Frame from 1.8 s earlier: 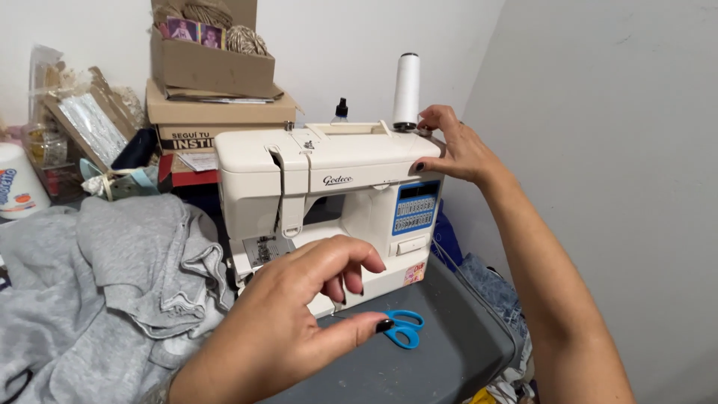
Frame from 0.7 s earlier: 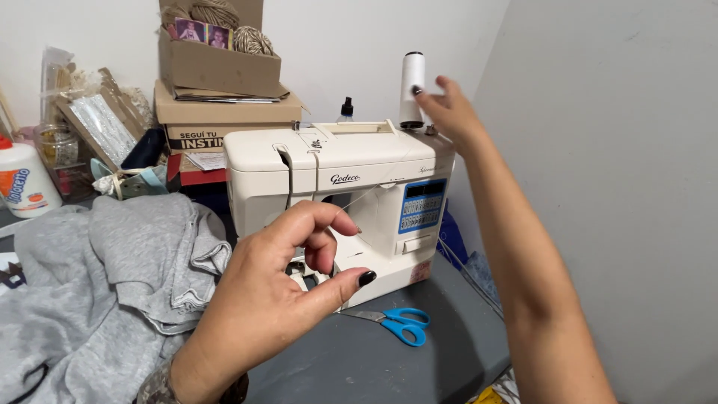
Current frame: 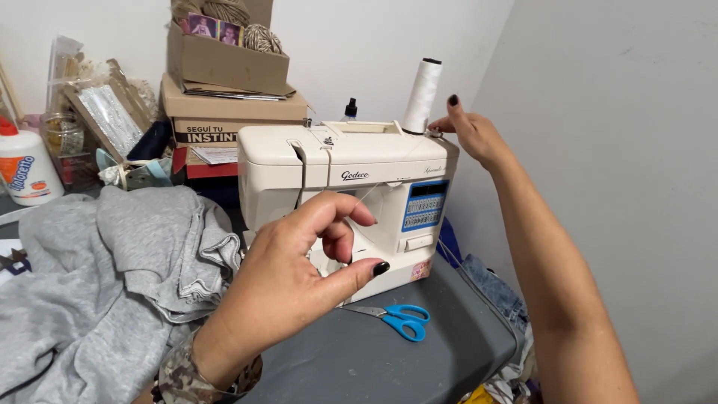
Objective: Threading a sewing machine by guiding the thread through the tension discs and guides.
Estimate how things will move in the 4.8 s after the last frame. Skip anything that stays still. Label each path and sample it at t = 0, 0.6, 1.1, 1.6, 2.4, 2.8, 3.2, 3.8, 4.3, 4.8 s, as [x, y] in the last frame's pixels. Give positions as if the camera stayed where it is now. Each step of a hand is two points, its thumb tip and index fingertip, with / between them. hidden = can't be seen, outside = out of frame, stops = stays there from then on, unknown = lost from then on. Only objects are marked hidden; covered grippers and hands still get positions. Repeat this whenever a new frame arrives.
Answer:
strand of white thread: [370, 193] [370, 190] [371, 188] [377, 184] [437, 166] [427, 183] [396, 176] [394, 174] stops
left hand: [369, 267]/[369, 227] [367, 258]/[372, 221] [369, 255]/[374, 207] [372, 266]/[379, 196] [460, 247]/[473, 189] [428, 268]/[427, 224] [388, 245]/[394, 202] [384, 246]/[390, 197] [388, 253]/[391, 191] [375, 241]/[381, 191]
right hand: [451, 96]/[429, 131] [442, 127]/[429, 128] [455, 135]/[443, 132] [443, 114]/[430, 127] [446, 120]/[431, 128] [454, 113]/[434, 127] [451, 134]/[438, 133] [455, 110]/[434, 127] [436, 145]/[435, 130] [444, 116]/[438, 126]

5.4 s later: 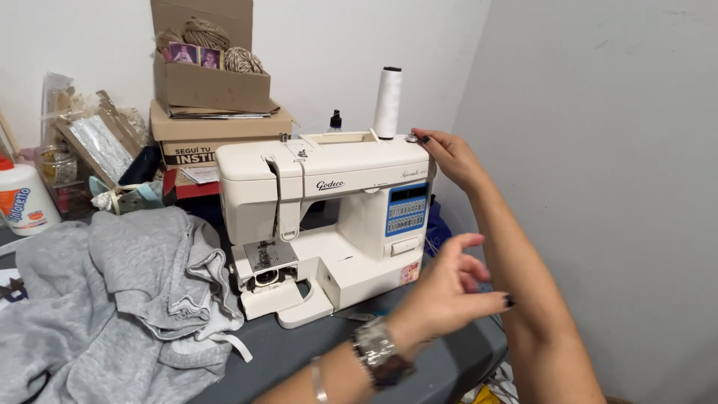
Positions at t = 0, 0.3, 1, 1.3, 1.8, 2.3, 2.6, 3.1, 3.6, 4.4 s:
strand of white thread: [432, 196] [438, 216] [364, 200] [348, 191] [341, 189] [341, 189] [336, 191] [373, 172] [385, 176] [361, 174]
left hand: [507, 302]/[482, 241] [488, 344]/[509, 281] [357, 302]/[356, 246] [343, 282]/[348, 211] [337, 270]/[340, 218] [335, 267]/[335, 219] [333, 264]/[332, 214] [375, 254]/[381, 196] [385, 245]/[393, 208] [362, 231]/[359, 206]
right hand: [426, 140]/[412, 132] [429, 140]/[414, 131] [409, 132]/[402, 134] [423, 131]/[414, 135] [410, 132]/[403, 137] [421, 143]/[412, 137] [414, 127]/[400, 137] [425, 141]/[414, 137] [418, 126]/[406, 136] [409, 127]/[409, 136]

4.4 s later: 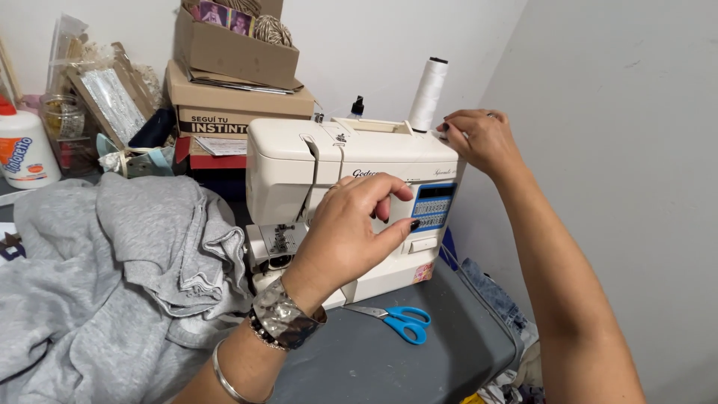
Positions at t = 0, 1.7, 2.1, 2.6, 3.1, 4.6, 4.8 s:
strand of white thread: [412, 168] hidden [418, 173] [405, 168] [408, 171] [395, 171] [392, 176]
left hand: [405, 229]/[406, 202] [469, 296]/[473, 259] [423, 244]/[413, 215] [398, 232]/[396, 203] [398, 236]/[405, 196] [387, 226]/[386, 206] [383, 225]/[383, 211]
right hand: [447, 124]/[444, 133] [459, 129]/[460, 135] [459, 134]/[450, 139] [460, 136]/[458, 146] [456, 136]/[440, 133] [426, 108]/[449, 96] [418, 121]/[431, 113]

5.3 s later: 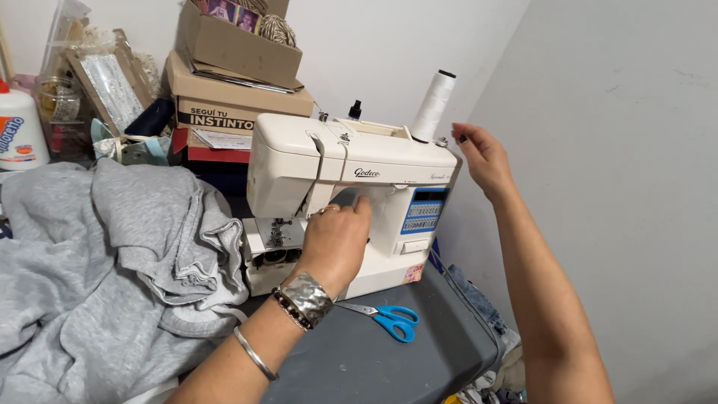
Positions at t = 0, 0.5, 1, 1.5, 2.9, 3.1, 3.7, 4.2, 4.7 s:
strand of white thread: [384, 180] [410, 176] [408, 175] [389, 152] [370, 130] [372, 132] [371, 134] [423, 172] [445, 196]
left hand: [359, 234]/[358, 216] [403, 223]/[406, 203] [392, 202]/[399, 197] [359, 168]/[365, 179] [292, 134]/[306, 139] [303, 132]/[318, 136] [282, 127]/[300, 138] [387, 169]/[370, 167] [446, 215]/[446, 200]
right hand: [461, 133]/[453, 125] [448, 140]/[438, 141] [447, 135]/[439, 134] [451, 145]/[438, 135] [447, 117]/[441, 121] [432, 144]/[433, 137] [450, 136]/[449, 132] [453, 181]/[454, 175] [452, 196]/[452, 187]

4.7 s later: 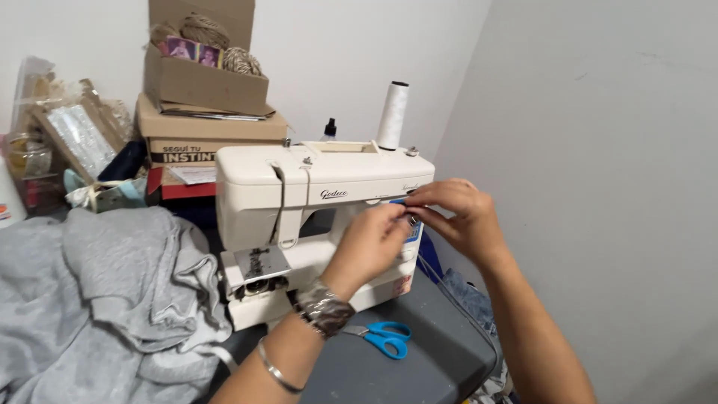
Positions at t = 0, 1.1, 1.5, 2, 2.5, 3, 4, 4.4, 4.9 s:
strand of white thread: [406, 206] [408, 167] [403, 169] [398, 169] [385, 168] [368, 163] stops
small metal bobbin: [412, 151] [425, 146] [425, 147] [421, 149] [419, 149] [413, 149] stops
left hand: [408, 226]/[409, 210] [374, 188]/[382, 197] [372, 189]/[379, 200] [369, 194]/[377, 203] [353, 191]/[360, 199] [340, 185]/[347, 191] [342, 185]/[346, 190] [345, 187]/[349, 192] [350, 190]/[362, 186]
right hand: [413, 206]/[411, 197] [441, 137]/[431, 131] [447, 141]/[435, 133] [432, 149]/[417, 137] [435, 161]/[435, 138] [426, 136]/[421, 124] [432, 133]/[425, 125] [416, 152]/[417, 134] [431, 154]/[427, 132]

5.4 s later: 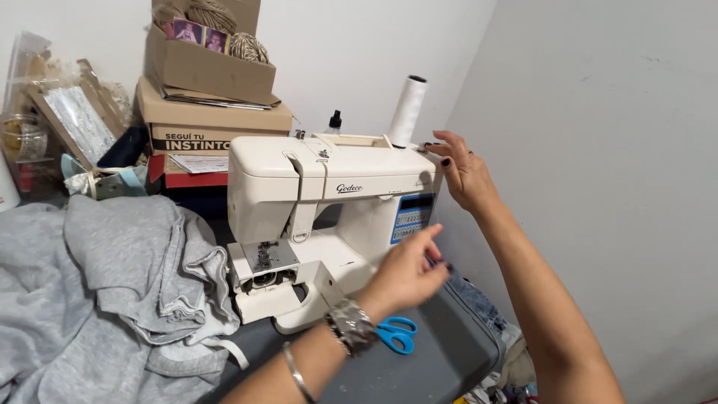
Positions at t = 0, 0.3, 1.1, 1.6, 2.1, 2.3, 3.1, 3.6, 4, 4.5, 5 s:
strand of white thread: [424, 191] [449, 206] [417, 194] [416, 197] [406, 189] [401, 186] [392, 178] [390, 179] [402, 177] [466, 185] [442, 175]
left hand: [443, 270]/[438, 226] [494, 293]/[485, 252] [406, 267]/[417, 233] [407, 273]/[416, 234] [397, 264]/[403, 226] [388, 261]/[399, 224] [380, 249]/[383, 203] [374, 253]/[380, 205] [387, 209]/[401, 202] [496, 226]/[512, 229] [447, 228]/[451, 201]
right hand: [442, 156]/[435, 132] [447, 153]/[437, 136] [413, 118]/[432, 90] [427, 113]/[418, 122] [448, 141]/[429, 147] [434, 146]/[418, 146] [424, 145]/[419, 144] [448, 137]/[428, 142] [431, 136]/[417, 141] [441, 122]/[419, 138] [446, 135]/[430, 142]

